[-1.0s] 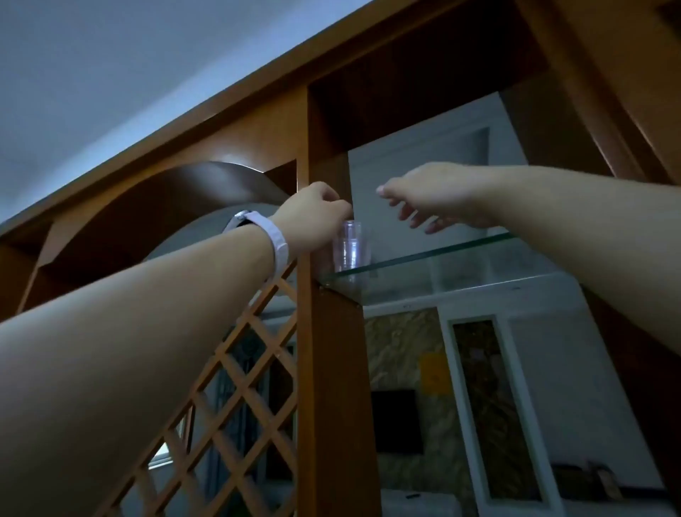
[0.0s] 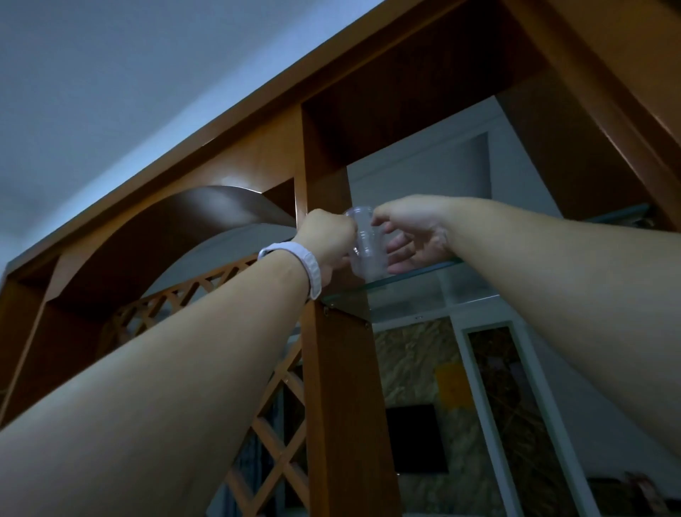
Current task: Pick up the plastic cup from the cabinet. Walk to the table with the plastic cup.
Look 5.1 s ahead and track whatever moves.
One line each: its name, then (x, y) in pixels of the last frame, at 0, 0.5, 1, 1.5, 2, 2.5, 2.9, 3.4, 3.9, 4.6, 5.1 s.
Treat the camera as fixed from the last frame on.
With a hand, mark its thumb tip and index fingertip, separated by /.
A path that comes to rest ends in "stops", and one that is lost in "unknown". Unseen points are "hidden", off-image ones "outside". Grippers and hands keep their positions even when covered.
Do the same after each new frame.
clear plastic cup: (366, 244) (368, 202) (339, 279) outside outside hidden hidden hidden hidden hidden hidden
right hand: (371, 225)/(375, 237) (385, 203)/(374, 201) (358, 311)/(331, 297) outside outside unknown

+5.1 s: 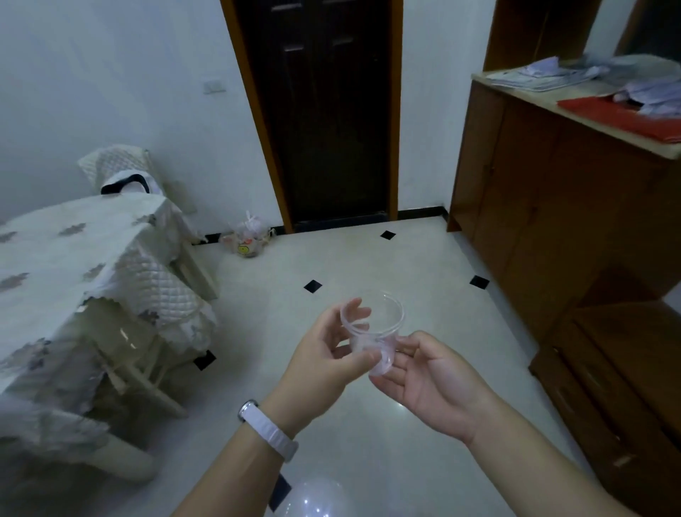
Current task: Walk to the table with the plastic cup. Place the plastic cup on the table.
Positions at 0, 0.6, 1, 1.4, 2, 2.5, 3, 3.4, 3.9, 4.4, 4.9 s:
clear plastic cup: (373, 332) (324, 218) (268, 174) (243, 156) (223, 121) (182, 126) (134, 115) (104, 129) (76, 134) (68, 164) (84, 197)
left hand: (376, 352)/(363, 304) (327, 229)/(316, 205) (270, 183)/(264, 164) (241, 160)/(237, 145) (226, 122)/(218, 114) (186, 129)/(177, 123) (139, 119)/(128, 111) (109, 130)/(96, 125) (82, 132)/(66, 131) (76, 165)/(58, 165) (91, 194)/(76, 195)
right hand: (391, 346)/(367, 340) (337, 225)/(323, 228) (275, 174)/(270, 185) (251, 157)/(246, 169) (230, 123)/(224, 131) (189, 126)/(183, 133) (139, 112)/(138, 127) (109, 128)/(106, 140) (80, 135)/(77, 141) (69, 163)/(69, 166) (85, 197)/(85, 201)

